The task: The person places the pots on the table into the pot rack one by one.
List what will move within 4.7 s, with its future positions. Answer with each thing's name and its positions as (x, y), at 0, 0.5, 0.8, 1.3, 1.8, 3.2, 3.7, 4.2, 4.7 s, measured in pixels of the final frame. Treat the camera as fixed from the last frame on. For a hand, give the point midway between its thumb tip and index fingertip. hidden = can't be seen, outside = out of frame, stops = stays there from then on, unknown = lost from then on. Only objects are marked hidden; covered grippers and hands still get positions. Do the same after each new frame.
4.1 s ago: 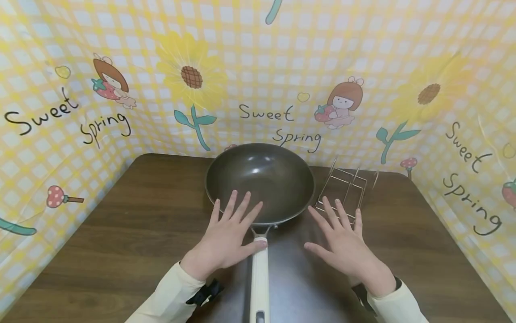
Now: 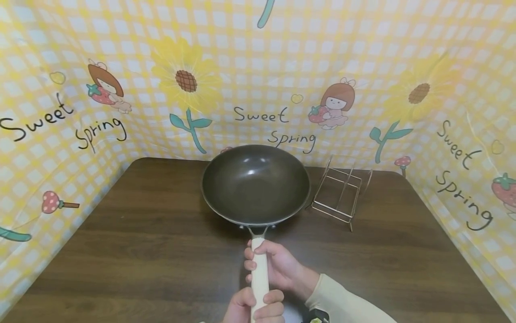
white wok with dark interior: (256, 187) (257, 164) (262, 152) (272, 138) (285, 119) (330, 96) (340, 96) (354, 100) (355, 108)
left hand: (250, 299) (255, 307) (259, 303) (267, 297) (276, 289) (295, 267) (300, 266) (303, 268) (304, 272)
right hand: (244, 248) (246, 245) (251, 238) (258, 230) (263, 218) (289, 198) (296, 198) (302, 203) (303, 209)

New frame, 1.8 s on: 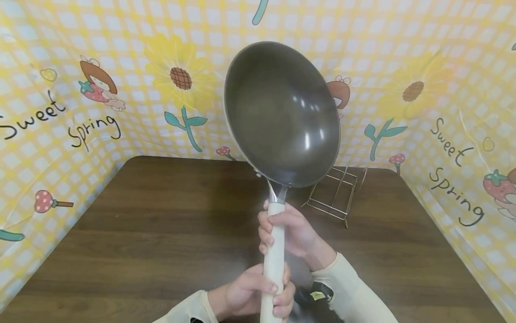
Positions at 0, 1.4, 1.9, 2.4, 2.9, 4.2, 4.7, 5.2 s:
white wok with dark interior: (281, 117) (325, 94) (336, 94) (349, 97) (351, 106) (366, 128) (371, 136) (373, 143)
left hand: (271, 287) (290, 265) (296, 263) (298, 265) (299, 269) (306, 282) (305, 286) (305, 291)
right hand: (259, 216) (284, 196) (292, 196) (297, 201) (298, 207) (307, 222) (308, 227) (309, 233)

